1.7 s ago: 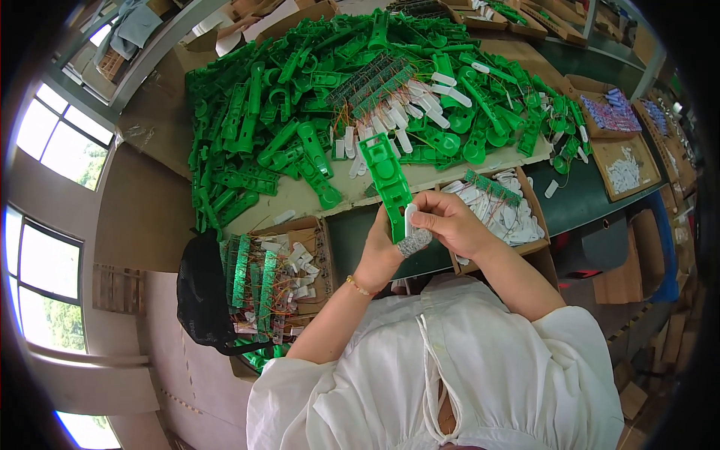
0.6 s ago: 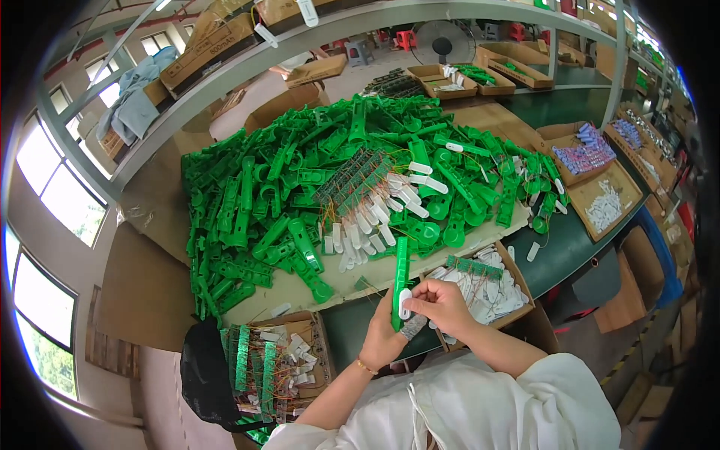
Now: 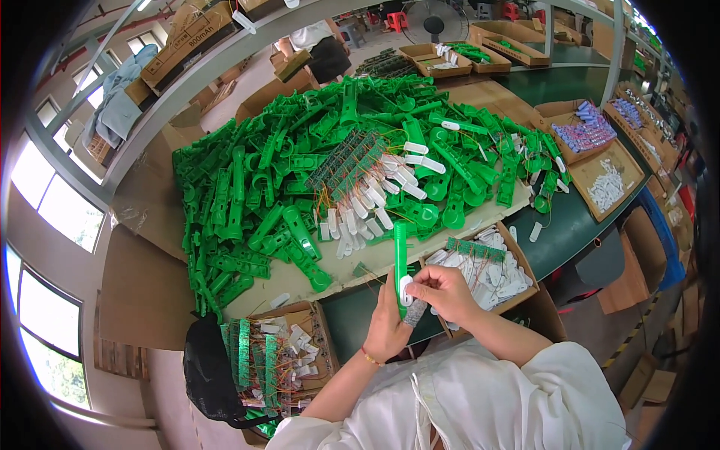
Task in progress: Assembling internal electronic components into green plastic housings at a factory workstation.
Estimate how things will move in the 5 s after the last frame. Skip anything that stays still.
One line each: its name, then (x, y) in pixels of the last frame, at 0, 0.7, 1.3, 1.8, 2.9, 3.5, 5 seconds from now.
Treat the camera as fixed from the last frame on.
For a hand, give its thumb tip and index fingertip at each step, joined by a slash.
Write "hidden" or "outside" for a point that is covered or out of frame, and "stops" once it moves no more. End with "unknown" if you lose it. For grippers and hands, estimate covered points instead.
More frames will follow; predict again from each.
green plastic housing: (401, 264) (399, 272) (323, 295) (314, 300) (340, 287) (331, 295) (400, 251)
small wired circuit board: (360, 270) (360, 270) (361, 270) (361, 271) (380, 296) (397, 299) (661, 293)
left hand: (415, 306)/(397, 267) (403, 315)/(385, 276) (321, 309)/(333, 299) (306, 309)/(321, 293) (329, 292)/(349, 282) (332, 307)/(350, 300) (381, 256)/(409, 256)
right hand: (410, 287)/(412, 288) (407, 296)/(409, 300) (407, 304)/(407, 300) (374, 273)/(360, 258) (391, 307)/(384, 283) (406, 310)/(399, 287) (655, 302)/(657, 297)

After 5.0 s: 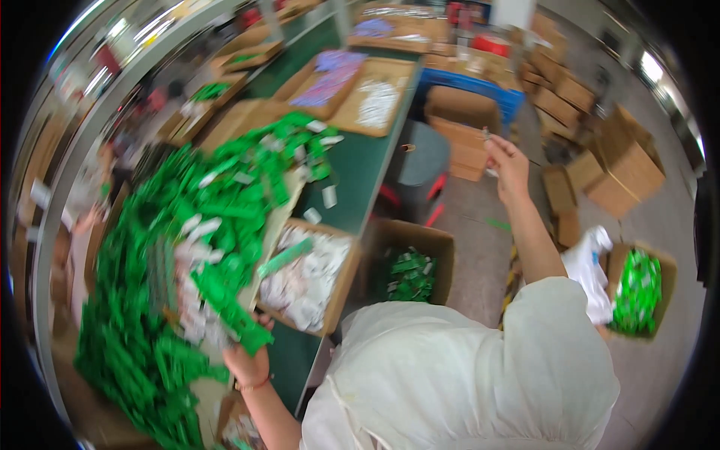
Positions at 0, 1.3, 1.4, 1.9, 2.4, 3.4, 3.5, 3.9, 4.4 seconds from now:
green plastic housing: (231, 309) (238, 334) (239, 335) (240, 328) (240, 329) (256, 330) (257, 331) (257, 325) (261, 316)
white switch cover: hidden (248, 357) (248, 358) (247, 350) (248, 351) (264, 360) (265, 361) (265, 351) (267, 342)
small wired circuit board: (486, 135) (251, 358) (253, 360) (255, 350) (261, 345) (280, 353) (282, 355) (276, 348) (279, 340)
left hand: (222, 324)/(240, 307) (238, 357)/(247, 338) (240, 357)/(248, 339) (246, 353)/(249, 335) (260, 358)/(255, 328) (279, 358)/(253, 333) (280, 360)/(255, 334) (276, 354)/(255, 326) (279, 343)/(253, 323)
right hand: (494, 144)/(493, 138) (267, 353)/(248, 350) (268, 352)/(248, 350) (270, 354)/(251, 347) (275, 343)/(260, 330) (281, 349)/(264, 339) (282, 351)/(266, 340) (282, 343)/(267, 333) (274, 334)/(274, 333)

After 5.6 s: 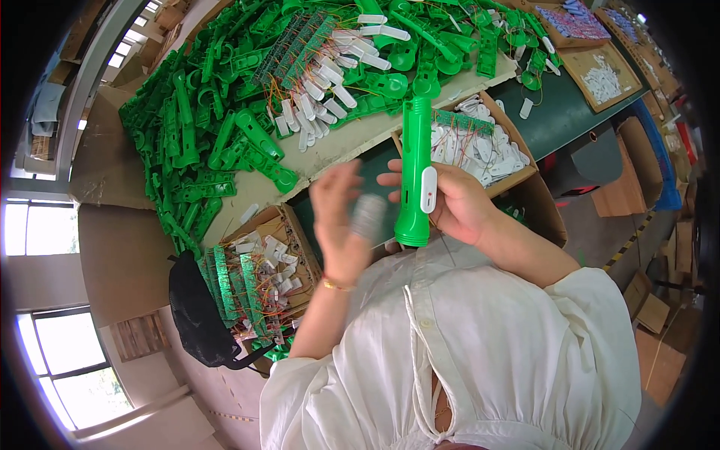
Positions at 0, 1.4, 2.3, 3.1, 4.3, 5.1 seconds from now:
green plastic housing: (415, 171) (515, 161) hidden hidden hidden hidden
white switch cover: (429, 189) (532, 192) hidden hidden hidden hidden
green plastic housing: (270, 169) (270, 169) (298, 138) (374, 154) (185, 255) hidden
white switch cover: hidden hidden hidden (425, 185) (438, 163) (350, 105)
left hand: (376, 199)/(347, 160) (306, 173)/(311, 146) (305, 153)/(300, 143) (368, 196)/(334, 144) (294, 224)/(253, 210) (149, 321)/(137, 322)
right hand: (423, 162)/(395, 160) (525, 153)/(488, 143) (508, 165)/(504, 157) (432, 188)/(422, 181) (437, 167)/(421, 170) (358, 109)/(356, 118)

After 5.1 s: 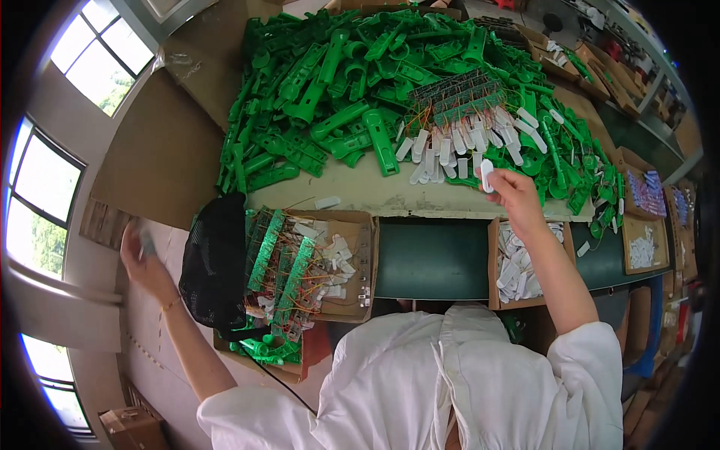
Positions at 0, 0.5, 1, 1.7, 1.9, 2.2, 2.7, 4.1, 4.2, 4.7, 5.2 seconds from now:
white switch cover: (487, 175) (503, 288) (494, 262) (512, 235) (526, 215) (530, 216) (515, 219) (450, 228) (448, 222) (454, 219) (478, 237)
green plastic housing: (380, 142) (374, 148) (356, 173) (457, 181) (486, 210) (489, 222) (488, 225) (460, 209) (458, 205) (466, 197) (488, 200)
strip of wired circuit boards: (548, 235) (548, 235) (548, 235) (548, 235) (548, 235) (548, 235) (548, 235) (548, 235) (540, 226) (535, 229) (521, 225)
left hand: (156, 229)/(141, 221) (358, 132)/(375, 123) (330, 175)/(334, 157) (417, 183)/(460, 205) (454, 215)/(491, 239) (462, 229)/(493, 250) (495, 270)/(482, 229) (464, 247)/(463, 221) (461, 239)/(460, 216) (482, 236)/(478, 209) (504, 228)/(498, 207)
right hand: (492, 183)/(484, 188) (504, 288)/(499, 289) (496, 262)/(490, 267) (516, 239)/(503, 230) (534, 222)/(519, 214) (536, 220)/(523, 214) (520, 225)/(510, 221) (527, 228)/(528, 225) (534, 223)/(540, 215) (529, 237)/(539, 219) (525, 245)/(530, 227)

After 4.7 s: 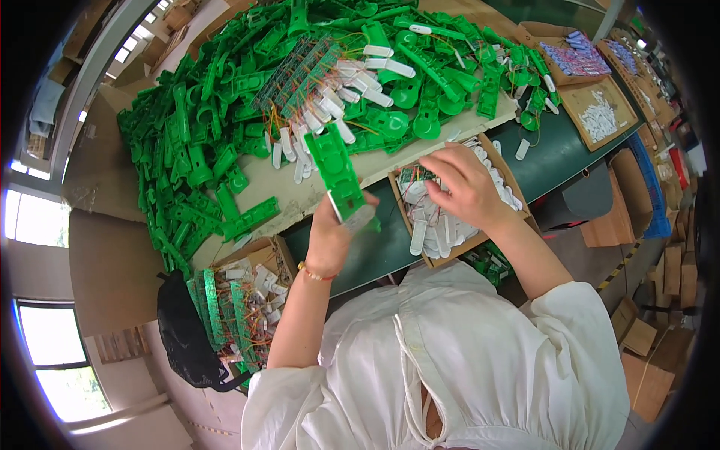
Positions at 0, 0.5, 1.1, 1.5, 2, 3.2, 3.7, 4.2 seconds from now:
white switch cover: (334, 207) (356, 218) (346, 208) (352, 212) (352, 205) (359, 175) (370, 182) (385, 192)
green plastic housing: (340, 177) (353, 172) (352, 169) (363, 174) (366, 182) (375, 146) (350, 143) (402, 156)
strip of wired circuit boards: (425, 173) (394, 182) (376, 204) (378, 214) (381, 217) hidden (448, 172) (486, 174)
small wired circuit board: (407, 174) (380, 183) (358, 207) (362, 216) (368, 217) hidden hidden (401, 200)
left hand: (371, 208)/(359, 181) (384, 192)/(363, 176) (333, 186)/(366, 174) (321, 196)/(360, 163) (356, 203)/(377, 182) (376, 185)/(385, 168) (356, 162)/(361, 152) (408, 206)/(404, 164)
right hand: (433, 180)/(428, 158) (425, 194)/(410, 177) (403, 214)/(384, 196) (404, 220)/(388, 204) (400, 224)/(385, 207) (408, 189)/(411, 178) (447, 179)/(453, 153) (420, 210)/(403, 173)

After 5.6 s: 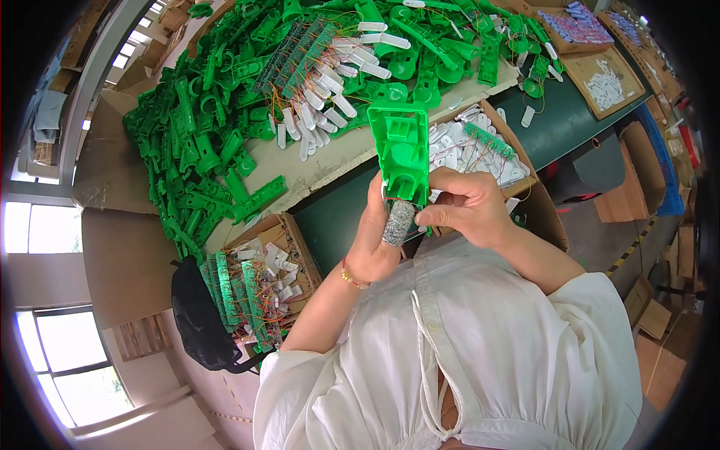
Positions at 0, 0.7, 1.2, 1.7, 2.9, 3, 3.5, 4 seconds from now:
green plastic housing: (259, 198) (259, 198) (259, 198) (259, 198) (274, 154) (304, 154) (323, 158) (334, 159)
left hand: (405, 213)/(396, 160) (406, 215)/(401, 176) (404, 216)/(394, 164) (384, 191)/(396, 159) (261, 163)/(289, 155) (278, 163)/(322, 153) (304, 174)/(352, 157) (307, 177)/(364, 160)
right hand: (423, 217)/(412, 188) (418, 216)/(409, 185) (417, 202)/(408, 174) (407, 189)/(404, 176) (470, 166)/(460, 159) (466, 160)/(455, 154) (460, 159)/(451, 152) (455, 146)/(445, 133)

